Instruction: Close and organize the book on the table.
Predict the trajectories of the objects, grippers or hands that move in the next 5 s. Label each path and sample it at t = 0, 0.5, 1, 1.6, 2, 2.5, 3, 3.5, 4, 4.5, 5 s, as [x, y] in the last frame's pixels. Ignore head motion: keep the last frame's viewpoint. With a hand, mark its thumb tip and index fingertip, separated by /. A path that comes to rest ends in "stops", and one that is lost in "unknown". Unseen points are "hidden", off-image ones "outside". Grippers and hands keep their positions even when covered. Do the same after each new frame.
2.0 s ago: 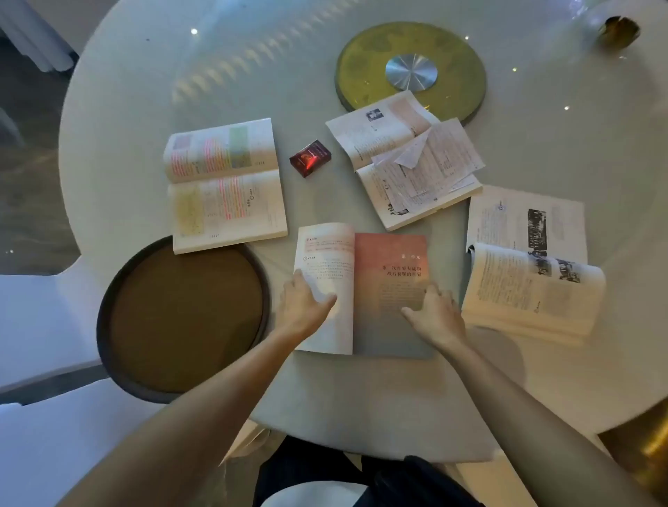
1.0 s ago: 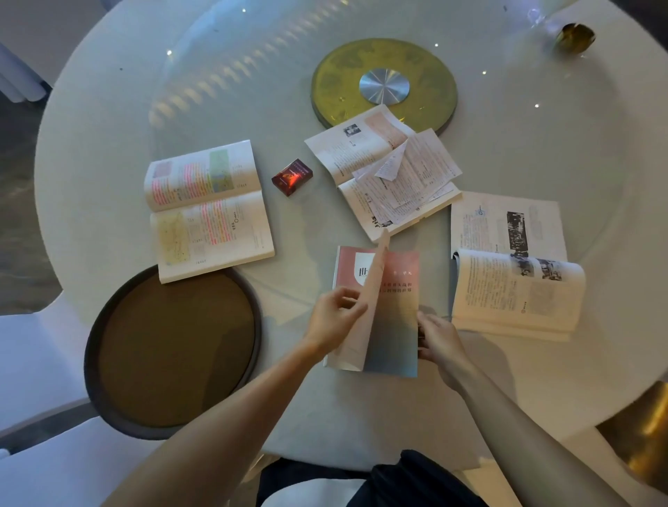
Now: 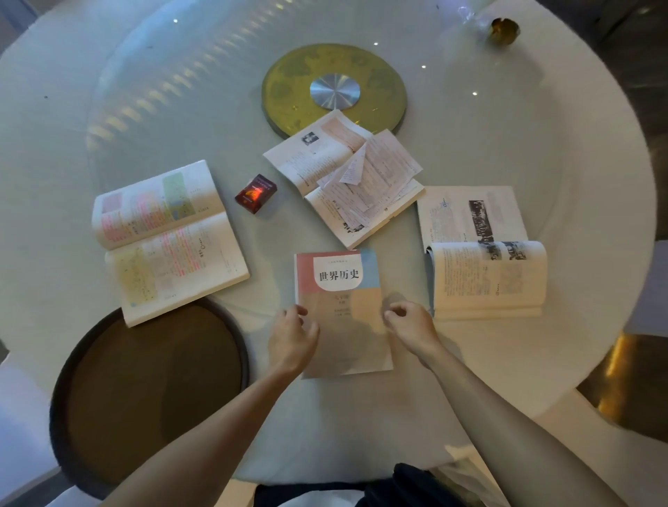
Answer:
Chinese History textbook with golden relief cover: [481, 251] [486, 250] [487, 246] [492, 226] [473, 228] [472, 245] [467, 282] [396, 288] [350, 312] [345, 313] [338, 313]
left hand: [316, 320]/[308, 314] [443, 273]/[417, 269] [447, 266]/[443, 275] [434, 205]/[445, 223] [451, 249]/[448, 256] [451, 252]/[453, 257] [446, 279]/[431, 271] [366, 283]/[359, 274] [320, 315]/[315, 305] [314, 310]/[304, 301] [293, 303]/[280, 291]
right hand: [389, 314]/[385, 314] [531, 270]/[538, 270] [550, 285]/[547, 294] [552, 217]/[538, 214] [507, 201]/[513, 184] [510, 235]/[515, 237] [505, 289]/[499, 290] [433, 293]/[431, 294] [390, 315]/[390, 321] [377, 313]/[377, 308] [371, 300]/[378, 289]

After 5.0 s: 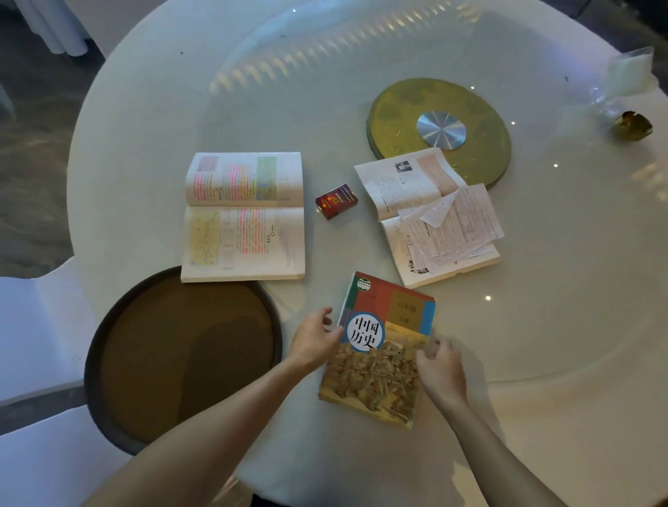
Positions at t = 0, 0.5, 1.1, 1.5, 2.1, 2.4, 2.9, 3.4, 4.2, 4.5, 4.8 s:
Chinese History textbook with horse chariot cover: [245, 214] [247, 215] [257, 231] [267, 268] [273, 274] [272, 277] [254, 282] [303, 260] [378, 345] stops
left hand: [341, 324]/[330, 306] [231, 250]/[206, 239] [197, 264]/[197, 263] [209, 309]/[201, 301] [209, 287]/[221, 293] [261, 313]/[267, 325] [238, 294]/[234, 289] [268, 258]/[274, 244] [344, 328]/[341, 318] [347, 324]/[338, 308] [379, 268]/[369, 259]
right hand: [418, 351]/[426, 341] [312, 258]/[323, 252] [312, 268]/[309, 271] [331, 293]/[333, 282] [317, 256]/[312, 255] [293, 263]/[289, 224] [285, 274]/[292, 262] [335, 261]/[324, 268] [414, 359]/[418, 362] [419, 351]/[427, 352] [484, 275]/[478, 274]

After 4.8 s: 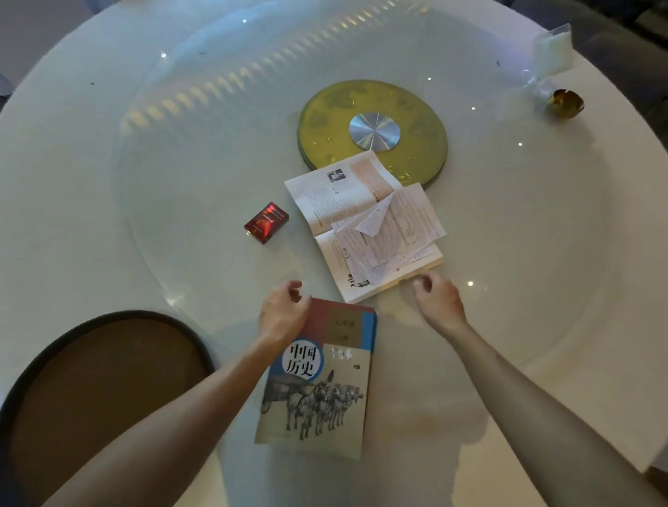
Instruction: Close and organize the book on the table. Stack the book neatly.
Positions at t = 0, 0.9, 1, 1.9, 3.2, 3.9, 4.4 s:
World History textbook with warship cover and loose notes inside: [364, 225] [364, 224] [366, 226] [432, 291] stops
left hand: [308, 291]/[300, 281] [330, 248]/[333, 255] [332, 248]/[330, 252] [391, 303]/[375, 296] [389, 277]/[383, 269] [384, 267]/[381, 256] [388, 261]/[385, 254]
right hand: [420, 281]/[418, 280] [418, 222]/[419, 223] [418, 226]/[420, 227] [477, 317]/[484, 311] [478, 300]/[492, 297] [444, 255]/[439, 251] [444, 252]/[431, 249]

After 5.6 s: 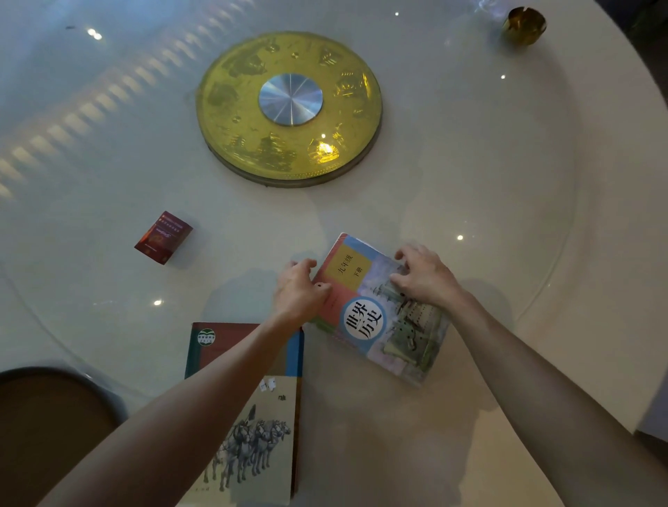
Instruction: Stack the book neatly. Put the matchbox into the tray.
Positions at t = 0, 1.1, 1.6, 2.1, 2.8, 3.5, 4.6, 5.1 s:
World History textbook with warship cover and loose notes inside: [381, 308] [394, 381] [291, 388] [235, 432] [233, 425] [243, 410] [260, 325] [254, 327]
left hand: [328, 280]/[313, 260] [352, 365]/[351, 360] [251, 380]/[260, 369] [184, 429]/[191, 422] [193, 437]/[183, 386] [193, 424]/[200, 399] [214, 340]/[227, 318] [177, 305]/[175, 288]
right hand: [394, 274]/[396, 259] [430, 390]/[432, 399] [334, 384]/[322, 386] [285, 422]/[288, 417] [285, 417]/[290, 420] [299, 419]/[299, 432] [315, 332]/[313, 346] [287, 287]/[305, 270]

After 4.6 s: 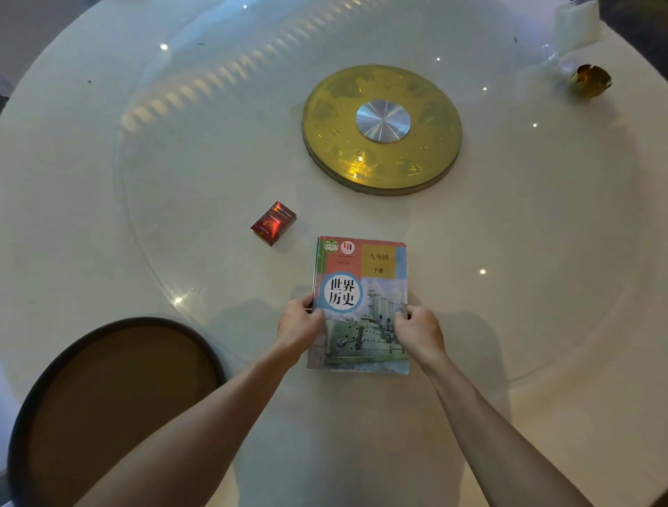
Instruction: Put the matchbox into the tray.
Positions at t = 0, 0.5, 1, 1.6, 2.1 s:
small red matchbox: [273, 223] [273, 223] [273, 222] [238, 261] [165, 347]
left hand: [317, 313]/[326, 297] [289, 278]/[283, 265] [266, 235]/[249, 225] [225, 267]/[207, 258] [136, 362]/[128, 359]
right hand: [403, 319]/[405, 330] [386, 275]/[398, 264] [285, 220]/[291, 206] [245, 253]/[253, 246] [166, 355]/[179, 334]

